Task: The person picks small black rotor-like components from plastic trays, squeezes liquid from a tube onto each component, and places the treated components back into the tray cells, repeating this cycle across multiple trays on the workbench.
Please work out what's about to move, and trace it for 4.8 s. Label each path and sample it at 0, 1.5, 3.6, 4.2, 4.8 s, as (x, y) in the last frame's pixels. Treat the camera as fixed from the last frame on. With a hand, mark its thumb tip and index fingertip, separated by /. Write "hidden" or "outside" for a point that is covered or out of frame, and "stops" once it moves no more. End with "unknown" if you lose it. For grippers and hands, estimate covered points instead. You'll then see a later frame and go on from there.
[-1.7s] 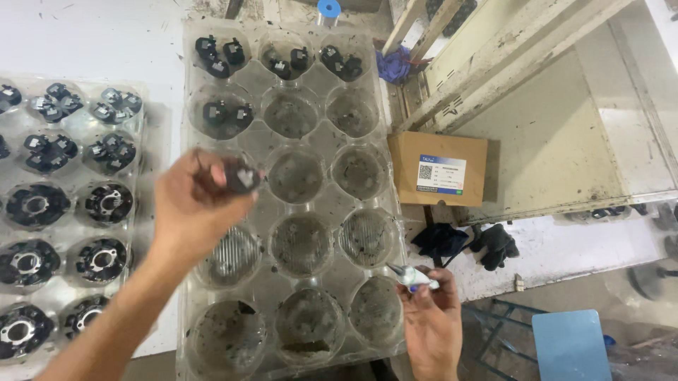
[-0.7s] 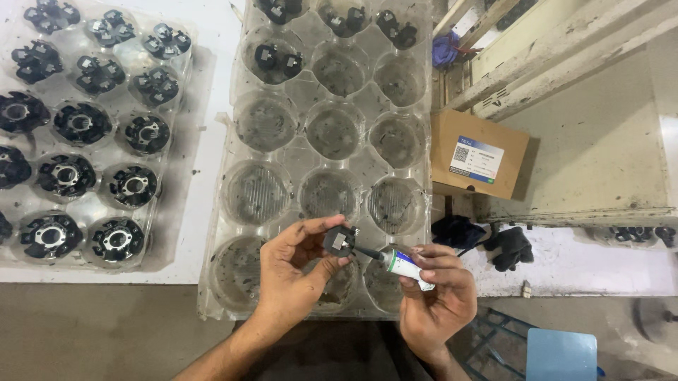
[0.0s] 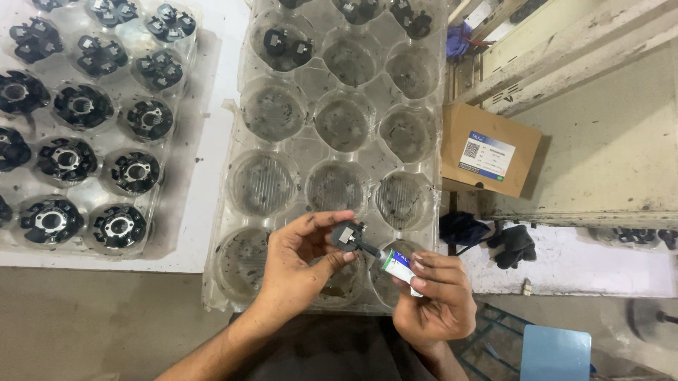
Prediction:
glue tube with black nozzle: (399, 267) (405, 270) (457, 271) (509, 278) (506, 254)
small black coil component: (346, 235) (358, 254) hidden hidden hidden
small black coil component: hidden hidden hidden (448, 20) (465, 262)
left hand: (349, 254)/(351, 215) (356, 269)/(364, 239) (389, 19)/outside (439, 44)/(443, 14) (470, 277)/(453, 251)
right hand: (398, 268)/(418, 280) (399, 272)/(425, 283) (463, 282)/(481, 280) (510, 287)/(525, 285) (515, 262)/(522, 251)

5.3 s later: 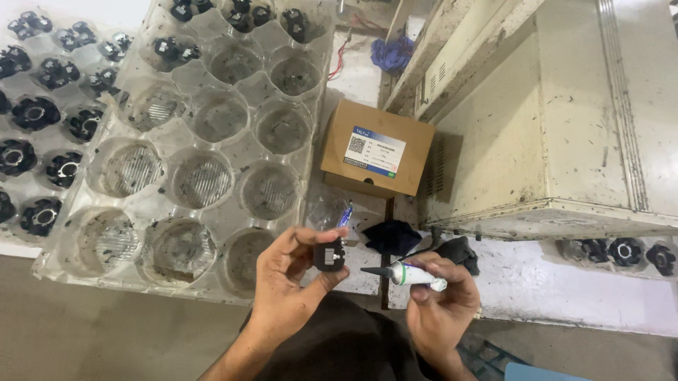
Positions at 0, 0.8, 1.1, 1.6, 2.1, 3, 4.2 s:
glue tube with black nozzle: (410, 275) (410, 298) (409, 298) (409, 298) (425, 285) (419, 296) (403, 277)
small black coil component: (329, 256) (355, 266) (355, 264) (354, 263) (367, 271) (371, 277) (320, 34)
left hand: (344, 273)/(334, 240) (363, 284)/(360, 245) (362, 284)/(359, 245) (363, 282)/(358, 241) (371, 288)/(369, 251) (366, 291)/(381, 262) (322, 45)/(314, 23)
right hand: (413, 288)/(431, 272) (407, 302)/(429, 304) (402, 301)/(427, 302) (405, 301)/(427, 301) (423, 292)/(448, 290) (416, 298)/(438, 299) (406, 280)/(422, 279)

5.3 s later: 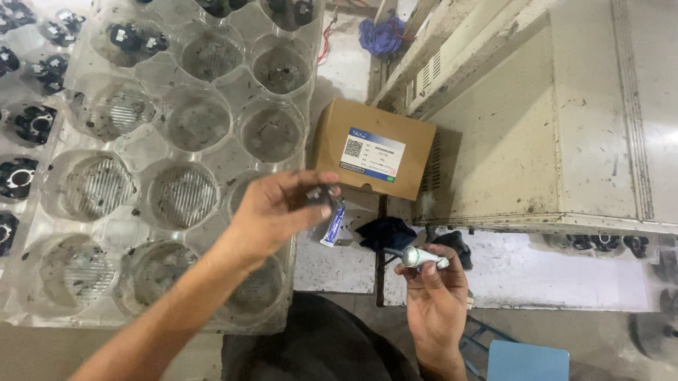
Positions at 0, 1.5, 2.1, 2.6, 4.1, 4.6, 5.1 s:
glue tube with black nozzle: (420, 258) (408, 304) (433, 304) (424, 304) (406, 271) (401, 283) (383, 296)
small black coil component: (321, 198) (353, 262) (370, 279) (375, 281) hidden hidden hidden
left hand: (328, 212)/(333, 175) (353, 284)/(357, 241) (369, 293)/(375, 260) (370, 293)/(384, 266) unknown
right hand: (431, 264)/(434, 248) (401, 298)/(422, 304) (427, 303)/(448, 306) (417, 299)/(438, 309) (407, 276)/(424, 269) (401, 289)/(416, 286) (385, 303)/(402, 305)

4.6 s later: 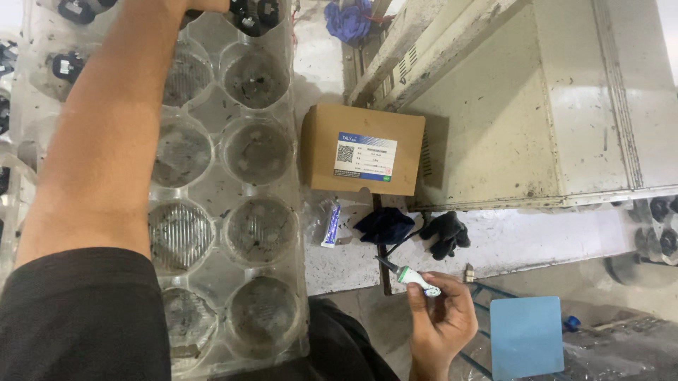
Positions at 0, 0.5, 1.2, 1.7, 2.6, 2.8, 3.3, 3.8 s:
glue tube with black nozzle: (412, 278) (398, 297) (294, 299) (215, 341) (218, 350) (216, 350) (214, 352) (232, 348)
small black coil component: hidden hidden (92, 279) (136, 320) (167, 309) (162, 310) (177, 304) (184, 315)
right hand: (412, 284)/(427, 279) (402, 304)/(418, 303) (292, 310)/(316, 301) (216, 345)/(238, 357) (229, 344)/(230, 370) (226, 345)/(229, 372) (228, 345)/(223, 371) (230, 349)/(251, 369)

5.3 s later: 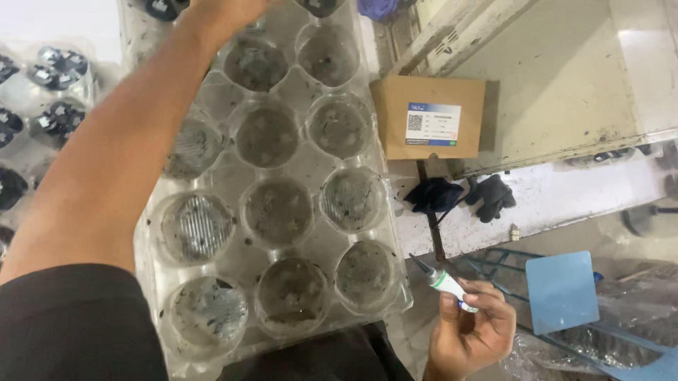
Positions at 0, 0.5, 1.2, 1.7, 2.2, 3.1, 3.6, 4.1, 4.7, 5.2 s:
glue tube with black nozzle: (446, 285) (468, 305) (624, 372) (645, 342) (671, 244) (657, 134) (658, 128) (667, 136) (672, 187) (676, 208)
clear plastic tray of stators: (602, 158) (602, 158) (602, 158) (602, 158) (602, 158) (594, 117) (599, 132) (593, 150) (631, 177) (662, 185)
right hand: (449, 291)/(469, 299) (472, 312)/(490, 319) outside (659, 351)/(661, 345) outside (663, 136)/(665, 131) (668, 130)/(667, 124) (673, 139)/(674, 132) outside outside

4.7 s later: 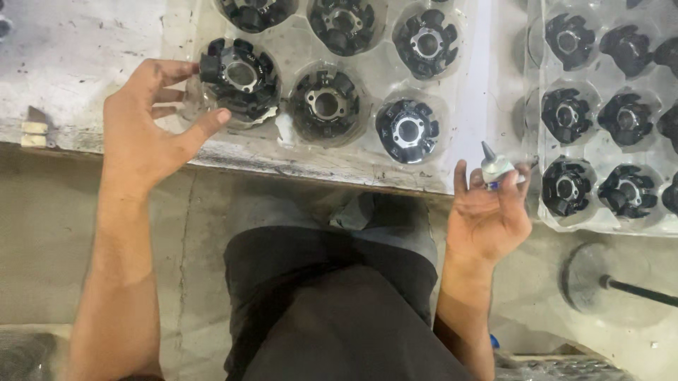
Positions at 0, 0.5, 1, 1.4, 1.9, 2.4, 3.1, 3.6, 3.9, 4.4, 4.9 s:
glue tube with black nozzle: (497, 170) (481, 215) (451, 216) (436, 216) (414, 248) (408, 256) (418, 259) (424, 263) (426, 261) (431, 259) (425, 256)
black stator with metal ring: (325, 104) (325, 104) (325, 104) (312, 214) (329, 184) (343, 195) (359, 192) (352, 198) (351, 200) (356, 207) (354, 205)
left hand: (218, 114)/(190, 73) (205, 97)/(174, 49) (357, 127)/(328, 107) (304, 240)/(302, 185) (325, 218)/(338, 152) (346, 226)/(363, 177) (357, 211)/(373, 172) (321, 206)/(352, 179) (302, 190)/(339, 164) (312, 191)/(348, 167) (309, 184)/(351, 167)
right hand: (511, 176)/(522, 168) (500, 222)/(508, 212) (463, 227)/(476, 214) (448, 231)/(465, 220) (408, 265)/(446, 254) (413, 260)/(435, 263) (416, 260)/(442, 265) (420, 268)/(448, 270) (426, 266)/(455, 266) (430, 266)/(462, 270) (421, 262)/(452, 264)

